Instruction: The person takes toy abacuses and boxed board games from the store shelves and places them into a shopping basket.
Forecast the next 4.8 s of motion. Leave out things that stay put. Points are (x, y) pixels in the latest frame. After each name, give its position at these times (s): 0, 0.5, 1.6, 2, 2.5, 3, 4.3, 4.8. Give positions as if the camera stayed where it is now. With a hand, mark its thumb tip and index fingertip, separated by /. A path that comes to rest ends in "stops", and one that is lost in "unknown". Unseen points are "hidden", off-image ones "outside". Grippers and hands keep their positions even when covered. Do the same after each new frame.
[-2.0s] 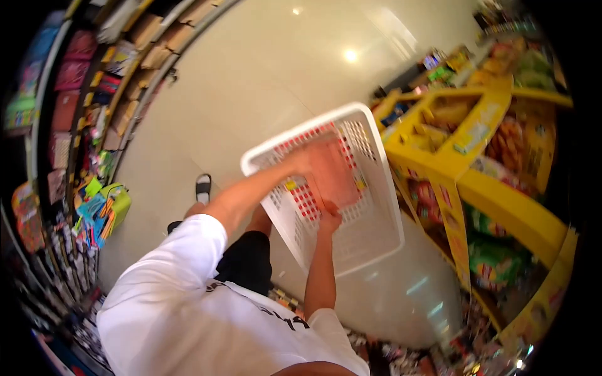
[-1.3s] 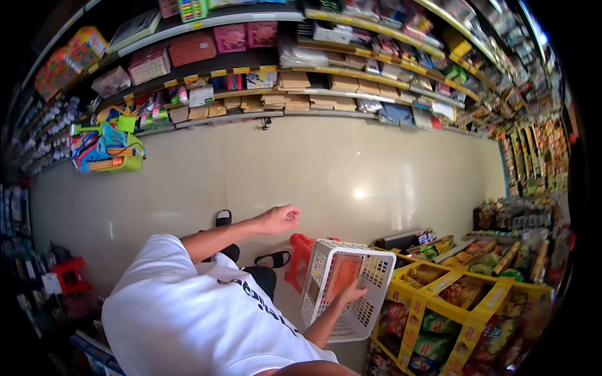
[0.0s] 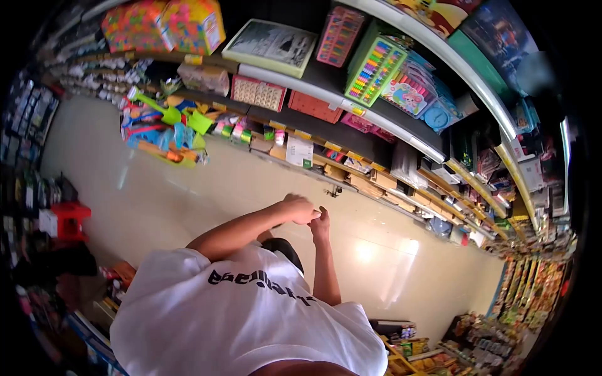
reddish-brown Chinese chess box: (315, 106) (315, 106) hidden hidden (305, 162) (316, 277) (342, 372) (348, 359)
left hand: (318, 214)/(304, 216) (269, 153)/(265, 166) (275, 94)/(274, 98) (277, 91)/(273, 97) (272, 142)/(270, 143) (309, 243)/(313, 239) (352, 356)/(354, 354) (352, 348)/(356, 343)
right hand: (308, 214)/(316, 208) (303, 150)/(313, 151) (321, 97)/(326, 102) (323, 106)/(329, 114) (316, 180)/(321, 188) (294, 299)/(295, 304) outside (324, 366)/(324, 366)

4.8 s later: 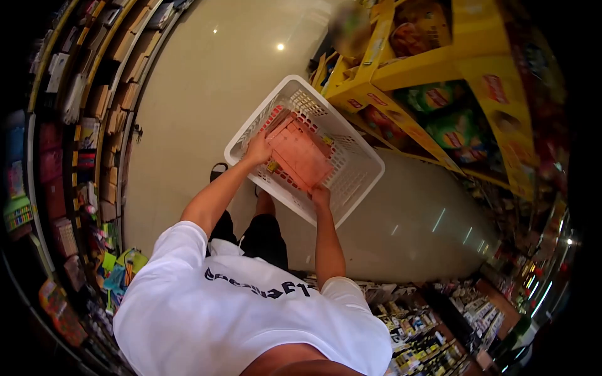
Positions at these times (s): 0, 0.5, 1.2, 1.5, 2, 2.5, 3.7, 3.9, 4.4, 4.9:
reddish-brown Chinese chess box: (300, 153) (298, 140) (277, 160) stops
reddish-brown Chinese chess box: (55, 197) (55, 197) (55, 197) (55, 197) (55, 197) hidden hidden hidden (63, 218) (112, 236)
left hand: (271, 145)/(268, 133) (278, 140)/(270, 126) (150, 234)/(145, 228) (120, 263)/(118, 260) (114, 270)/(117, 269) (76, 240)/(79, 242) (52, 220)/(55, 218) (51, 223)/(53, 220) (50, 223)/(54, 222) (80, 233)/(80, 226)
right hand: (310, 188)/(308, 187) (309, 167)/(311, 163) (286, 155)/(295, 151) (143, 198)/(149, 180) (102, 210)/(98, 195) (62, 204)/(62, 193) (42, 194)/(43, 187) (37, 200)/(39, 192) (65, 222)/(71, 222) (130, 269)/(136, 269)

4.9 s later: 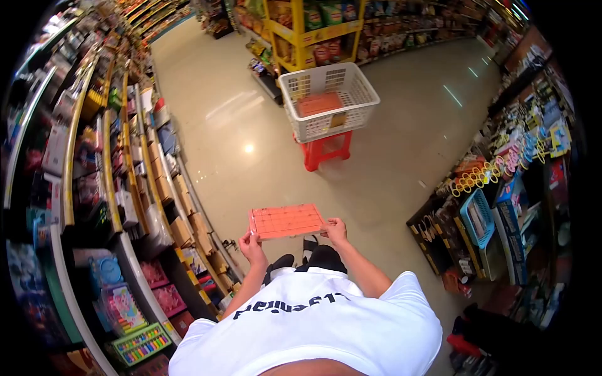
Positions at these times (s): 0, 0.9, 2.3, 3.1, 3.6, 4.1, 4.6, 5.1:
reddish-brown Chinese chess box: (286, 221) (331, 129) (318, 95) (324, 74) (278, 132) (251, 257) (219, 308) (208, 324)
left hand: (255, 235)/(251, 234) (294, 127)/(293, 126) (305, 98)/(297, 100) (311, 80)/(305, 77) (285, 163)/(276, 165) (281, 290)/(274, 294) (244, 331)/(243, 334) (224, 344)/(224, 343)
right hand: (323, 225)/(327, 223) (359, 151)/(360, 142) (336, 96)/(336, 93) (350, 77)/(346, 75) (308, 107)/(301, 106) (253, 222)/(243, 224) (205, 290)/(201, 290) (191, 306)/(190, 304)

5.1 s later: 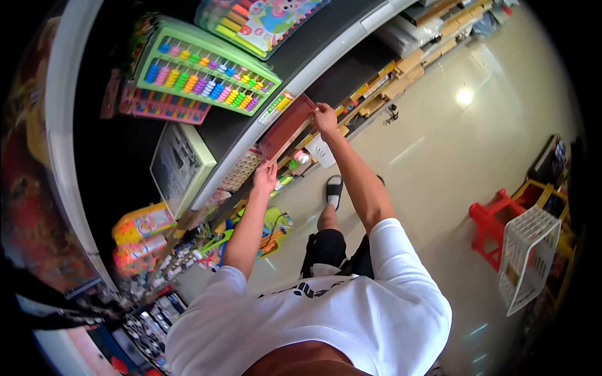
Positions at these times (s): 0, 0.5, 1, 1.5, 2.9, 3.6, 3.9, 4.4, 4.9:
reddish-brown Chinese chess box: (524, 258) (524, 258) (524, 258) (524, 258) (524, 258) (528, 255) (523, 247) (518, 246) (526, 253)
reddish-brown Chinese chess box: (287, 127) (283, 117) (280, 108) stops
left hand: (266, 161)/(267, 160) (241, 139)/(247, 138) (258, 140)/(256, 137) (378, 207)/(378, 205) (526, 253)/(522, 254) (521, 253)/(519, 246) (517, 249)/(517, 234) (518, 243)/(519, 229) (524, 246)/(524, 240)
right hand: (315, 108)/(316, 104) (285, 89)/(288, 87) (309, 145)/(313, 138) (402, 280)/(403, 275) (499, 293)/(498, 290) (514, 277)/(512, 276) (511, 269)/(508, 270) (507, 262)/(506, 261) (516, 272)/(515, 273)

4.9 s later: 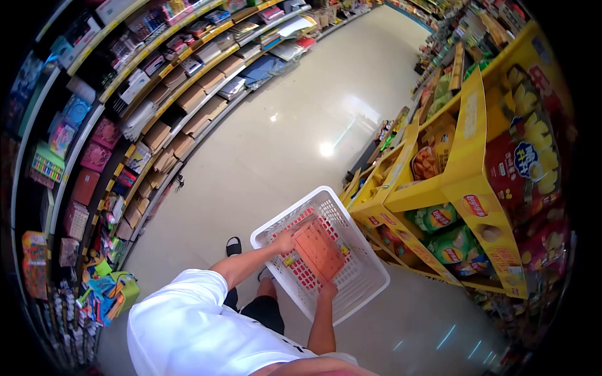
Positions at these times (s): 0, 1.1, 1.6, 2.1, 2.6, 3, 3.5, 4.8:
reddish-brown Chinese chess box: (319, 250) (168, 239) (107, 247) (88, 243) (78, 221) (77, 206) (78, 194) (81, 189)
left hand: (294, 242)/(296, 236) (125, 260)/(129, 258) (93, 277)/(95, 274) (77, 271)/(80, 270) (67, 244)/(68, 245) (67, 225)/(68, 225) (70, 210)/(72, 210) (70, 205)/(69, 202)
right hand: (322, 279)/(324, 280) (189, 273)/(193, 265) (101, 247)/(106, 243) (82, 230)/(86, 228) (74, 204)/(77, 204) (73, 188)/(78, 189) (75, 176)/(79, 175) (88, 231)/(92, 230)

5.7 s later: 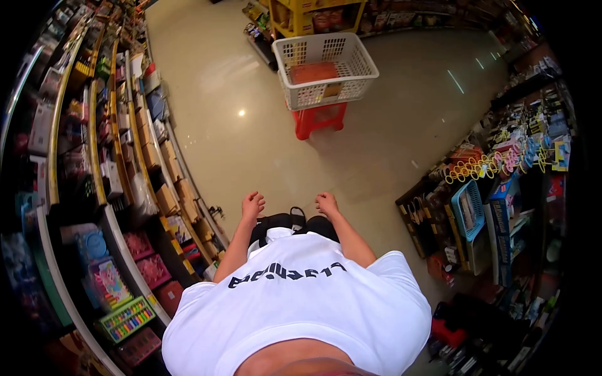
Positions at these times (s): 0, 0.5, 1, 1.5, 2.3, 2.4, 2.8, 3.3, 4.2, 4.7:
reddish-brown Chinese chess box: (313, 73) (313, 73) (313, 73) (313, 73) (318, 61) (321, 61) (314, 46) (252, 123) (210, 275) (188, 296)
left hand: (259, 194)/(257, 192) (276, 139)/(277, 139) (288, 71)/(288, 72) (304, 63)/(301, 68) (304, 49)/(297, 44) (308, 55)/(296, 50) (305, 46)/(297, 45) (262, 160)/(260, 164) (232, 304)/(231, 304) (205, 313)/(203, 315)
right hand: (317, 199)/(317, 197) (327, 146)/(328, 145) (339, 85)/(341, 86) (336, 57)/(335, 60) (337, 60)/(338, 61) (341, 57)/(341, 59) (339, 37)/(337, 40) (272, 86)/(268, 85) (191, 260)/(189, 257) (169, 282)/(170, 278)

